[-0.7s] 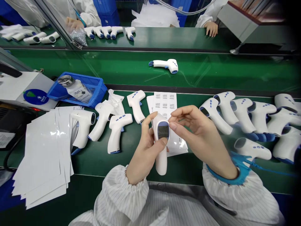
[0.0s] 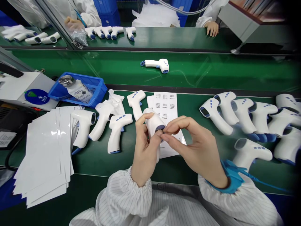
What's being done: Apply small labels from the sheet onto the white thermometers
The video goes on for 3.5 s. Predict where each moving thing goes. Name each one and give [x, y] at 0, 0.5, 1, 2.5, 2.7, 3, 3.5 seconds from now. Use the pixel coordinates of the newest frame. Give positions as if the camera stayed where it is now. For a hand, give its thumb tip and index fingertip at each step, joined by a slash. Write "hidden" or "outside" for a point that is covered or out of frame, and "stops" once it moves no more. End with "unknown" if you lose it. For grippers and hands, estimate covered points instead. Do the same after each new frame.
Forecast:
white and blue thermometer: [156, 132] [155, 134] [160, 144] [159, 47] stops
white and blue thermometer: [157, 65] [157, 65] [157, 65] [132, 116] [134, 127] [143, 137] [150, 135]
white label sheet: [167, 117] [167, 117] [167, 117] [164, 123] [166, 125] [165, 127] [166, 128]
left hand: [158, 128]/[152, 115] [155, 126]/[150, 115] [170, 149]/[160, 118] [136, 111]/[140, 107] [144, 118]/[136, 111] [152, 126]/[139, 113] [158, 126]/[146, 112]
right hand: [164, 135]/[169, 135] [161, 136]/[169, 127] [160, 124]/[162, 124] [147, 107]/[141, 90] [158, 137]/[156, 115] [172, 146]/[162, 135] [163, 134]/[160, 136]

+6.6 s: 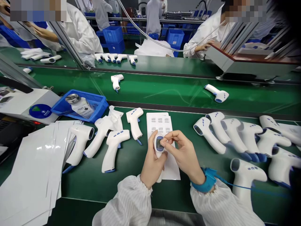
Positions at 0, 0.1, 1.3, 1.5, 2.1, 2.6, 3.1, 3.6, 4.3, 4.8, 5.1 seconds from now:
white and blue thermometer: [159, 152] [159, 151] [160, 152] [160, 152] [159, 152] [159, 152] [158, 152] [177, 107] [153, 84] [180, 78] [180, 78]
white and blue thermometer: [218, 94] [218, 94] [218, 94] [218, 94] [218, 94] [218, 94] [218, 94] [218, 94] [218, 94] [148, 151] [151, 151]
left hand: [168, 149]/[157, 131] [168, 149]/[157, 131] [161, 145]/[154, 131] [160, 148]/[154, 131] [160, 148]/[154, 132] [160, 145]/[154, 131] [162, 153]/[153, 131] [164, 150]/[157, 131] [130, 136]/[132, 126] [156, 140]/[144, 129] [159, 140]/[147, 127]
right hand: [162, 141]/[165, 140] [161, 140]/[163, 138] [161, 138]/[164, 137] [161, 137]/[164, 136] [161, 138]/[163, 137] [160, 139]/[163, 137] [157, 138]/[158, 133] [177, 118]/[178, 113] [156, 94]/[156, 86] [168, 139]/[164, 139] [163, 137]/[159, 138]

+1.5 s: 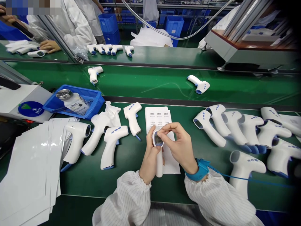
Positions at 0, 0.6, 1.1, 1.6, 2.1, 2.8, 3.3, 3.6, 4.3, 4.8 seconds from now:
white and blue thermometer: [159, 149] [158, 149] [158, 149] [157, 149] [176, 100] [150, 76] [180, 67] stops
white and blue thermometer: [199, 85] [199, 85] [199, 85] [199, 85] [199, 85] [199, 85] [147, 147] [150, 147] [154, 145] [154, 144]
white label sheet: [161, 135] [161, 135] [161, 135] [161, 135] [161, 135] [161, 135] [161, 141] stops
left hand: [159, 144]/[153, 127] [159, 143]/[153, 127] [159, 141]/[153, 126] [162, 148]/[152, 126] [163, 145]/[155, 126] [127, 132]/[130, 121] [155, 135]/[142, 124] [158, 136]/[146, 122] [163, 138]/[151, 122] [161, 142]/[151, 122]
right hand: [160, 132]/[163, 131] [160, 133]/[162, 132] [160, 135]/[162, 133] [156, 133]/[157, 129] [176, 112]/[178, 107] [154, 87]/[153, 78] [167, 134]/[164, 134] [162, 131]/[159, 133] [160, 138]/[160, 141] [158, 130]/[158, 133]

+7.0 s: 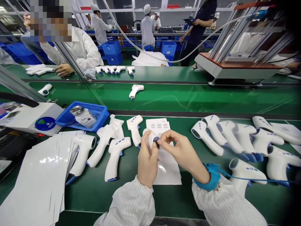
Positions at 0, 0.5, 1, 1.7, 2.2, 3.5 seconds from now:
white and blue thermometer: [153, 148] [153, 155] [152, 128] [162, 85] stops
white and blue thermometer: [206, 136] [206, 136] [206, 136] [192, 137] [146, 155] [158, 143]
white and blue thermometer: [245, 174] [245, 174] [245, 174] [245, 174] [250, 173] [197, 125]
left hand: [153, 142]/[150, 131] [164, 154]/[154, 132] [157, 140]/[147, 129] [169, 150]/[161, 136] [152, 145]/[139, 132] [162, 134]/[151, 122]
right hand: [158, 140]/[161, 144] [154, 140]/[155, 133] [160, 133]/[158, 126] [191, 145]/[191, 139] [210, 169]/[225, 157] [167, 133]/[167, 134]

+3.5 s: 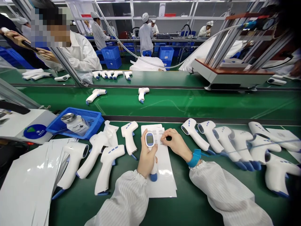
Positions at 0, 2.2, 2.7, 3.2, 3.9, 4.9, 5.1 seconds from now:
white and blue thermometer: [151, 153] [150, 155] [150, 155] [149, 155] [146, 157] stops
right hand: [163, 140]/[163, 142] [157, 140]/[154, 141] [157, 140]/[154, 142] [154, 135]/[153, 138] [156, 137]/[159, 136] [150, 144]/[151, 136] [150, 137]/[150, 139]

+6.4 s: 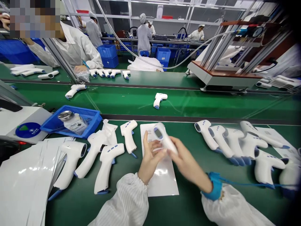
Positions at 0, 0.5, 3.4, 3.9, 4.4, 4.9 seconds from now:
white and blue thermometer: [164, 139] [151, 155] outside outside hidden outside
white label sheet: [159, 159] [162, 160] [140, 169] stops
white wiping cloth: [110, 132] [110, 132] [106, 132] [74, 117] [64, 120] outside
left hand: [163, 147]/[146, 132] [156, 148]/[145, 133] outside outside unknown
right hand: [168, 149]/[167, 138] [164, 155]/[161, 154] [108, 130]/[112, 129] [68, 113]/[72, 115] [64, 114]/[64, 118] outside

